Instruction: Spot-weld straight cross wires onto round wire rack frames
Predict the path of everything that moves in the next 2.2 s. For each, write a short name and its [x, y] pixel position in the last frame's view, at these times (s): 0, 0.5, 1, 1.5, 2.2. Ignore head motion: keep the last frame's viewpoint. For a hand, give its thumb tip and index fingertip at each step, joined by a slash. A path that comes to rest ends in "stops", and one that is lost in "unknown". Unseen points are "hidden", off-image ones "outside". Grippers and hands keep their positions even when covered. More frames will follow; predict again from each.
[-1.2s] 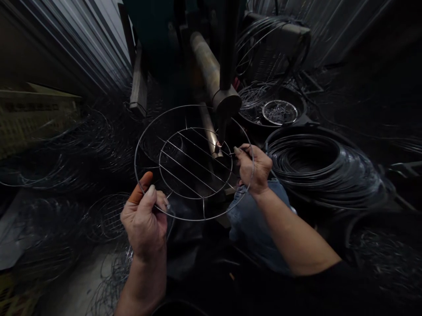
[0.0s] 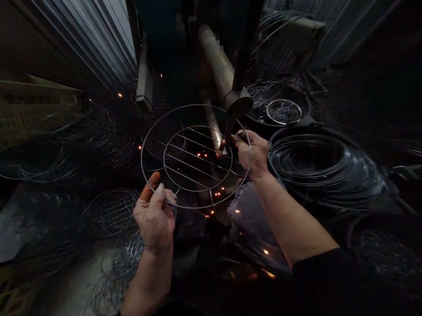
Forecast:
left hand: [164, 186]/[159, 175] [161, 192]/[160, 182] [149, 161]/[148, 154] [152, 170]/[149, 163] [161, 179]/[153, 167]
right hand: [232, 135]/[232, 140] [243, 180]/[246, 166] [245, 175]/[244, 173] [255, 168]/[253, 166] [252, 167]/[252, 165]

